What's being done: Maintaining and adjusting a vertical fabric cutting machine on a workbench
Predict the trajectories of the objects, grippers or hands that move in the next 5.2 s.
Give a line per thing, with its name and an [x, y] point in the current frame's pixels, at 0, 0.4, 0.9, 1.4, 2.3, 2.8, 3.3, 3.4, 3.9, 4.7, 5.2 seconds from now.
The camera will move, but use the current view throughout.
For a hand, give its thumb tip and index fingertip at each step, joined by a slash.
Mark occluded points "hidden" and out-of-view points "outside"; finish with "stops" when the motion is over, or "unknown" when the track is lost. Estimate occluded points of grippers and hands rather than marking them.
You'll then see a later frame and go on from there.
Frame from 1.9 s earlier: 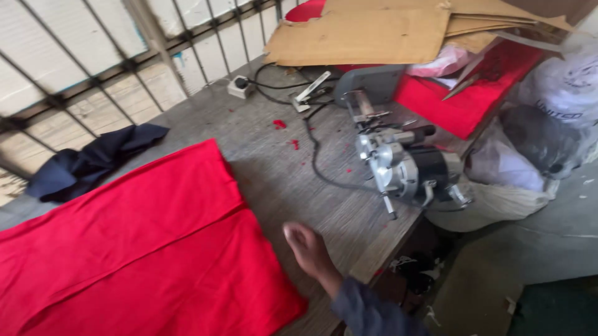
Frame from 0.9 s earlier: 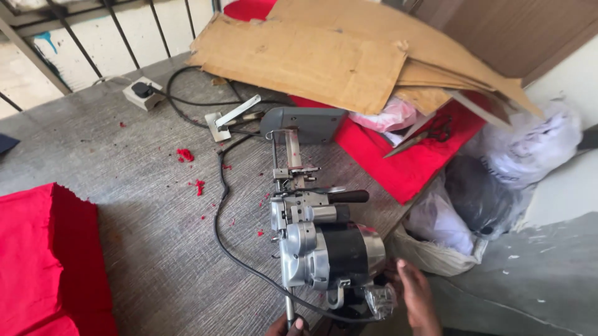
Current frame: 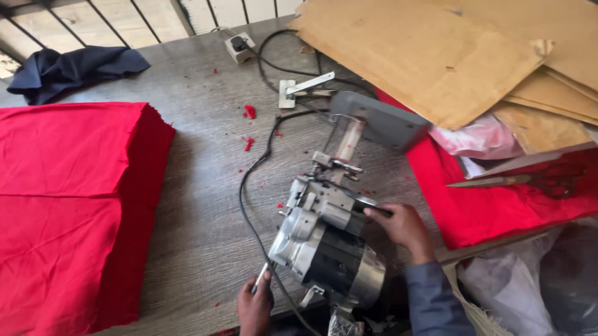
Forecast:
silver and black fabric cutting machine: [327, 213] [301, 210] [275, 234] [272, 233] [262, 223] [251, 222] [264, 217] [264, 217] [256, 216] stops
left hand: [266, 274]/[266, 291] [210, 232]/[212, 253] [194, 177]/[184, 191] [139, 259]/[168, 240] [157, 229]/[169, 224] [169, 220]/[177, 224] [258, 292]/[257, 292] [286, 275]/[281, 275] [280, 232]/[279, 231] [284, 230]/[282, 236] [286, 224]/[284, 236]
right hand: [366, 214]/[371, 220] [334, 229]/[336, 238] [268, 278]/[266, 284] [270, 263]/[270, 267] [263, 316]/[262, 285] unknown

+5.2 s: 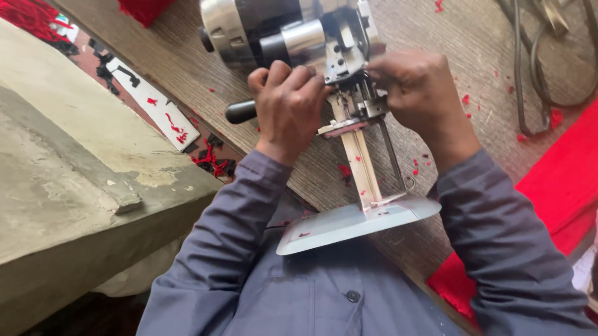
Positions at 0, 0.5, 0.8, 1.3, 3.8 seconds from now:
silver and black fabric cutting machine: [318, 47] [319, 50] [324, 57] [327, 61] [321, 55]
left hand: [334, 83]/[318, 92] [336, 83]/[317, 94] [342, 85]/[327, 95] [348, 93]/[337, 94] [353, 92]/[351, 84]
right hand: [385, 77]/[367, 73] [396, 67]/[379, 68] [395, 78]/[381, 77] [392, 86]/[392, 90] [375, 63]/[364, 54]

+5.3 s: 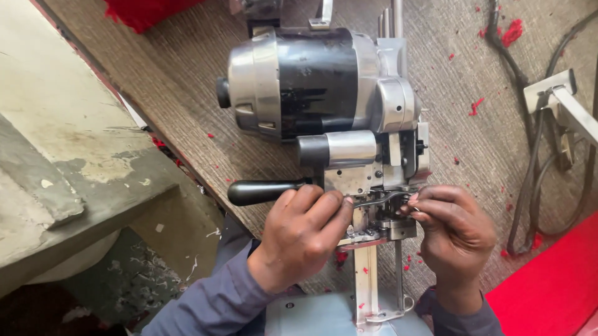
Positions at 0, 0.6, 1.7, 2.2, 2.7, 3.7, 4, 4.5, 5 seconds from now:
silver and black fabric cutting machine: [350, 154] [368, 152] [415, 181] [392, 179] [367, 172] [360, 173] [353, 167] [352, 163] [350, 161]
left hand: [348, 207]/[345, 204] [385, 200]/[386, 189] [403, 224]/[410, 217] [407, 226]/[402, 224] [416, 219]/[411, 216] [404, 224]/[395, 223] [396, 224]/[391, 223] [394, 231]/[387, 226] [392, 232]/[384, 230]
right hand: [417, 206]/[414, 205] [419, 201]/[418, 192] [455, 221]/[452, 210] [447, 218]/[442, 209] [422, 224]/[433, 217] [409, 230]/[420, 226] [405, 226]/[407, 228] [402, 224]/[405, 228] [404, 217]/[409, 227]

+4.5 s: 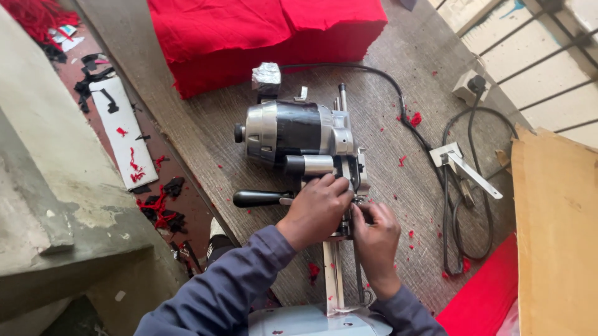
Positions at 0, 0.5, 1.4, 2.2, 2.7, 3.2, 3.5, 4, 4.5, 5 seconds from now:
left hand: [347, 208]/[343, 205] [345, 208]/[341, 207] [346, 210]/[346, 207] [320, 209]/[317, 214] [318, 210]/[318, 211] [313, 210]/[318, 207] [312, 210]/[317, 205] [310, 208]/[314, 206] [307, 207]/[309, 205] [306, 209]/[309, 206]
right hand: [353, 208]/[355, 212] [354, 205]/[359, 215] [355, 203]/[360, 221] [353, 204]/[355, 222] [372, 202]/[367, 201] [345, 194]/[348, 193] [349, 194]/[349, 191] [359, 196]/[363, 199] [337, 194]/[342, 196] [351, 196]/[351, 196]

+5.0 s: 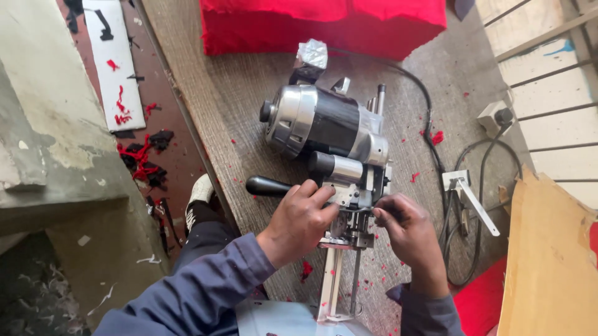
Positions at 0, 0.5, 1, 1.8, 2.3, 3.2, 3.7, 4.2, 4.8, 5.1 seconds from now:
silver and black fabric cutting machine: [346, 175] [350, 182] [351, 188] [351, 187] [352, 180] [356, 183] [362, 184] [363, 187] [369, 188] [369, 188]
left hand: [329, 213]/[332, 211] [336, 217]/[339, 215] [340, 220]/[336, 222] [340, 221]/[335, 223] [369, 225]/[368, 219] [381, 230]/[381, 226] [386, 224]/[376, 218] [384, 228]/[372, 224] [403, 231]/[394, 223] [377, 230]/[375, 224]
right hand: [376, 211]/[375, 210] [370, 210]/[372, 209] [364, 224]/[367, 221] [402, 233]/[394, 224] [388, 230]/[383, 225] [374, 224]/[373, 226] [386, 229]/[389, 216] [392, 226]/[392, 221] [398, 226]/[397, 222] [399, 224]/[398, 220]

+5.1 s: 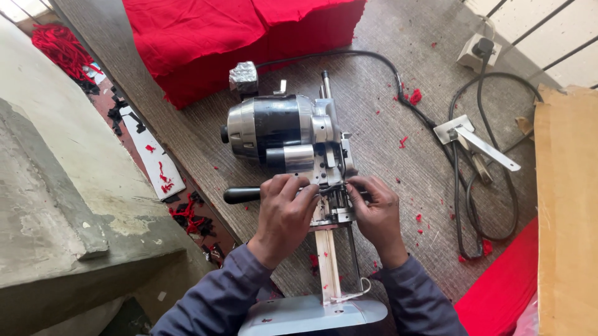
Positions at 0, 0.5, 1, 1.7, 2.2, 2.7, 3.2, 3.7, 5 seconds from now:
left hand: [322, 195]/[319, 190] [322, 197]/[321, 193] [322, 194]/[320, 193] [319, 196]/[315, 194] [312, 192]/[310, 193] [316, 196]/[312, 194] [310, 195]/[312, 196] [311, 195]/[311, 198] [313, 179]/[313, 179]
right hand: [347, 184]/[346, 181] [347, 182]/[345, 180] [339, 184]/[336, 181] [330, 187]/[331, 184] [335, 182]/[335, 177] [337, 184]/[335, 182] [341, 206]/[339, 204] [330, 201]/[331, 201] [336, 190]/[342, 190]

